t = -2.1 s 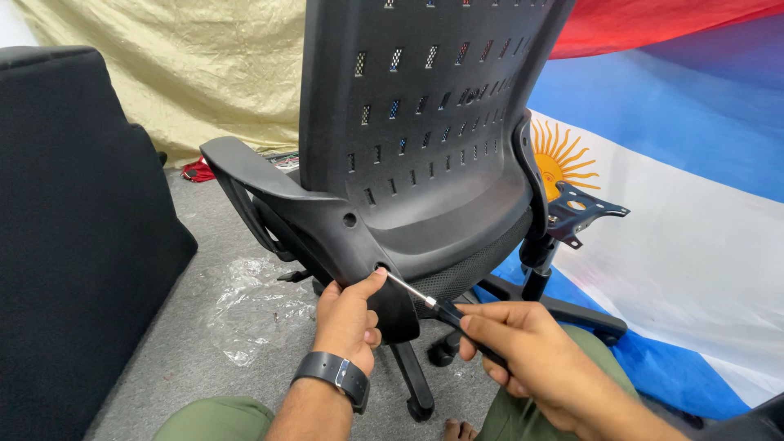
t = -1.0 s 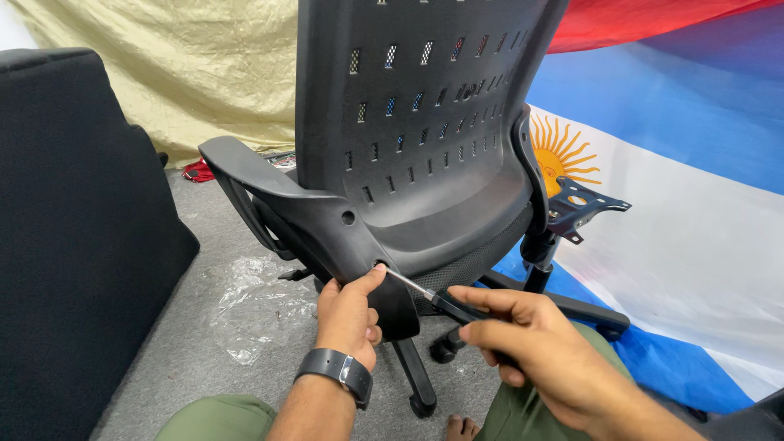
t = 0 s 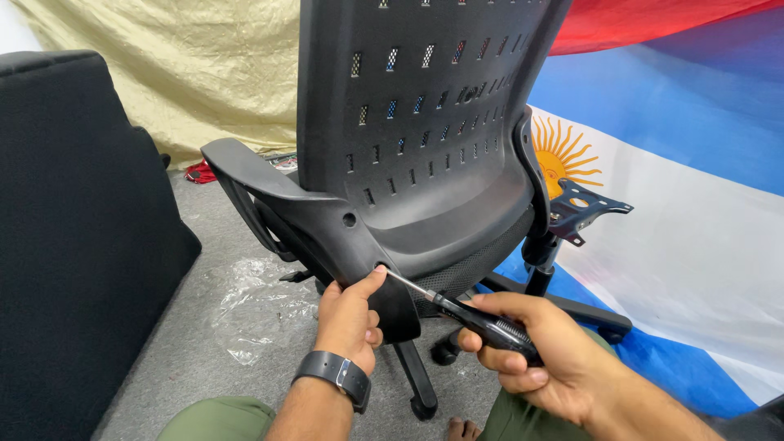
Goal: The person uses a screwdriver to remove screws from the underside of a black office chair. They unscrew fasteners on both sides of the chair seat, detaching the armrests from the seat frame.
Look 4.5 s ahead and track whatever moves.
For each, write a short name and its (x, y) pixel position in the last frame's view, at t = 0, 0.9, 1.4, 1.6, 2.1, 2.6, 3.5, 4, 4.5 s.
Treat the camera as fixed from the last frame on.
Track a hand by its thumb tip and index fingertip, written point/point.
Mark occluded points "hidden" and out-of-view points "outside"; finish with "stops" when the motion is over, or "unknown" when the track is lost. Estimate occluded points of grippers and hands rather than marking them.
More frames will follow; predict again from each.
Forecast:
right hand: (481, 298)/(466, 328) (492, 304)/(457, 316) (476, 320)/(457, 280) (508, 308)/(466, 307) (479, 336)/(458, 293) (493, 306)/(483, 335) (482, 307)/(460, 327) (489, 310)/(468, 294) (479, 336)/(460, 290)

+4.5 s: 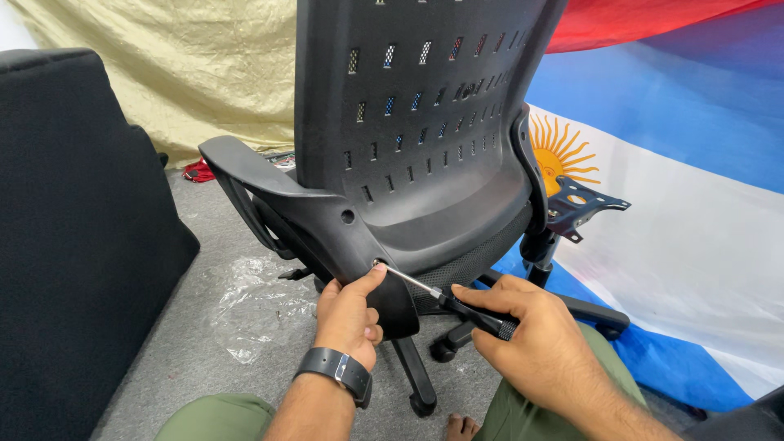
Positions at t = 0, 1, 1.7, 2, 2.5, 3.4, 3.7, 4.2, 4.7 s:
black-handled screwdriver: (456, 305) (465, 310) (458, 312) (461, 324) (456, 312) (463, 316) (464, 323) (460, 323) (458, 312)
right hand: (478, 334)/(459, 287) (504, 308)/(474, 301) (459, 336)/(449, 293) (491, 325)/(456, 312) (464, 343)/(453, 292) (500, 318)/(472, 306) (486, 319)/(454, 333) (472, 322)/(468, 349) (473, 341)/(468, 295)

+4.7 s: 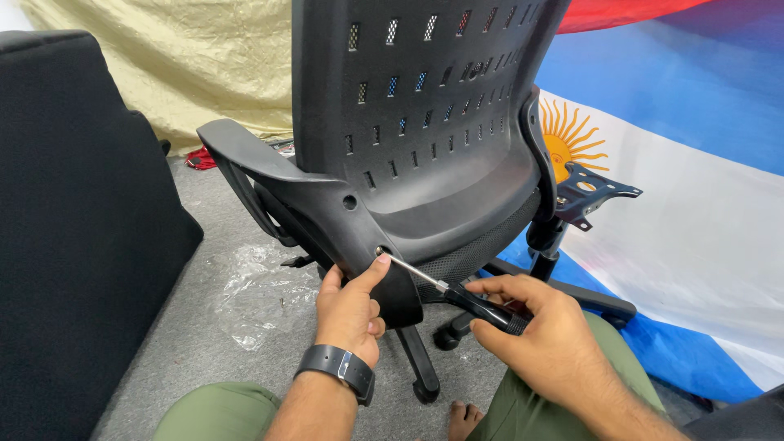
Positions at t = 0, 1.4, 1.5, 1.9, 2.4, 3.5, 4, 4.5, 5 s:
black-handled screwdriver: (463, 299) (463, 296) (463, 300) (463, 296) (463, 294) (469, 305) (468, 304) (443, 273) (387, 262)
left hand: (383, 256)/(367, 252) (383, 258)/(369, 256) (384, 259)/(370, 257) (383, 257)/(370, 255) (383, 256)/(369, 252) (365, 255)/(365, 259) (341, 263)/(339, 265) (363, 280)/(375, 285) (360, 284)/(387, 278)
right hand: (478, 329)/(474, 282) (476, 329)/(469, 288) (476, 335)/(475, 297) (483, 327)/(464, 284) (477, 323)/(469, 292) (479, 336)/(473, 297) (484, 335)/(479, 298) (444, 302)/(453, 297) (404, 270)/(385, 245)

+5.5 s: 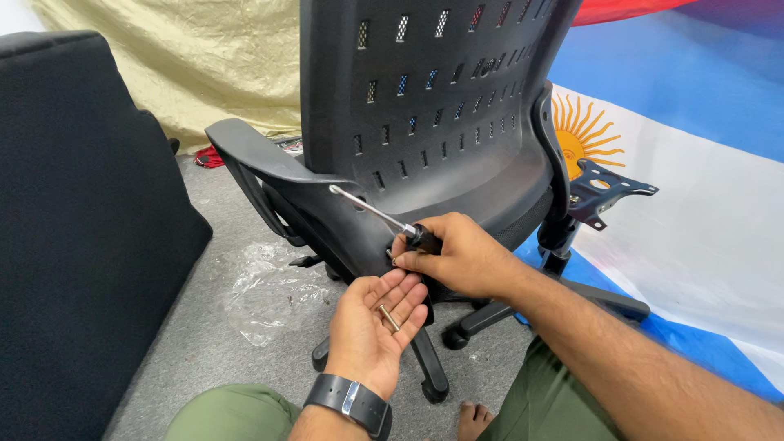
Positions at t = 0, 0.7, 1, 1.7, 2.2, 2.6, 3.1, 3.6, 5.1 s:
black-handled screwdriver: (410, 232) (470, 225) (467, 243) (543, 228) (542, 233) (559, 243) (549, 237) (552, 241) (524, 250)
black office chair: (419, 168) (419, 168) (416, 163) (403, 165) (400, 156) (393, 156) (394, 155) (393, 158) (340, 168)
left hand: (376, 281)/(403, 274) (380, 269)/(386, 288) (406, 270)/(403, 292) (412, 273)/(399, 299) (341, 242)/(339, 254) (360, 230)/(368, 243) (345, 202)/(353, 240) (348, 206)/(354, 239) (344, 265)/(332, 289)
right hand: (397, 261)/(397, 258) (450, 251)/(442, 243) (475, 273)/(466, 215) (515, 227)/(514, 218) (516, 231)/(510, 236) (514, 242)/(529, 234) (497, 250)/(523, 234) (497, 263)/(528, 240) (500, 261)/(503, 244)

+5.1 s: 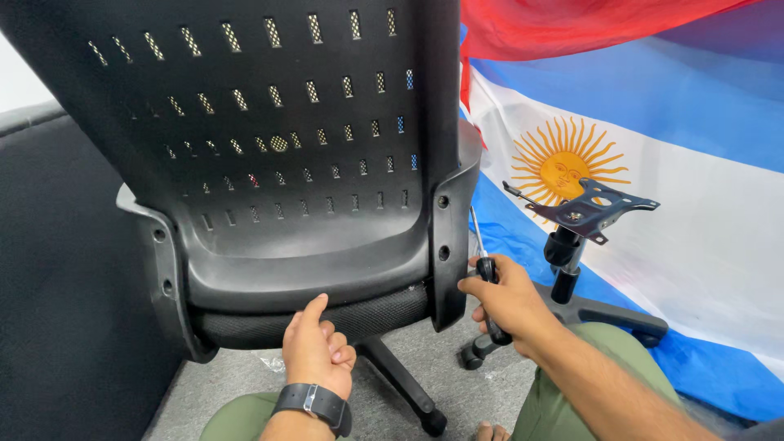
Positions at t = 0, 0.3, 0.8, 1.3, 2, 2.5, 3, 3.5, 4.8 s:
black-handled screwdriver: (486, 272) (476, 323) (470, 326) (455, 325) (452, 307) (460, 303) (459, 304) (468, 295) (475, 306)
left hand: (322, 296)/(313, 318) (352, 301)/(347, 305) (447, 264)/(451, 281) (446, 262)/(454, 273) (445, 254)/(453, 269) (454, 249)/(455, 270) (438, 253)/(446, 271) (428, 269)/(423, 287) (424, 287)/(425, 280)
right hand: (462, 284)/(469, 267) (468, 297)/(445, 308) (467, 301)/(440, 312) (468, 298)/(430, 325) (471, 295)/(431, 306) (468, 287)/(453, 297) (469, 289)/(445, 309) (480, 281)/(453, 297) (466, 287)/(459, 301)

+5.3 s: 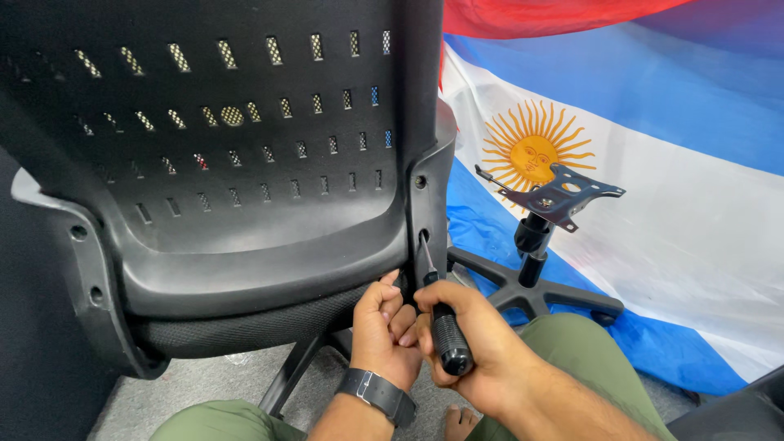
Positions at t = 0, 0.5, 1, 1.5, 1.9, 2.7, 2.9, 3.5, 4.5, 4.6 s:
black-handled screwdriver: (441, 312) (471, 326) (466, 253) (458, 257) (474, 269) (450, 309) (441, 314) (444, 306) (456, 290) (456, 290)
left hand: (391, 284)/(398, 267) (392, 290)/(396, 266) (395, 284)/(382, 294) (389, 269)/(376, 302) (394, 260)/(382, 290) (415, 258)/(427, 272) (425, 257)/(432, 268) (425, 248)/(432, 261) (432, 257)/(418, 258) (437, 255)/(419, 266)
right hand: (421, 289)/(431, 311) (449, 324)/(452, 328) (423, 282)/(438, 243) (443, 253)/(439, 258) (465, 261)/(447, 268) (453, 288)/(435, 311) (443, 286)/(425, 317) (445, 276)/(421, 297) (450, 315)/(464, 293) (455, 328)/(475, 285)

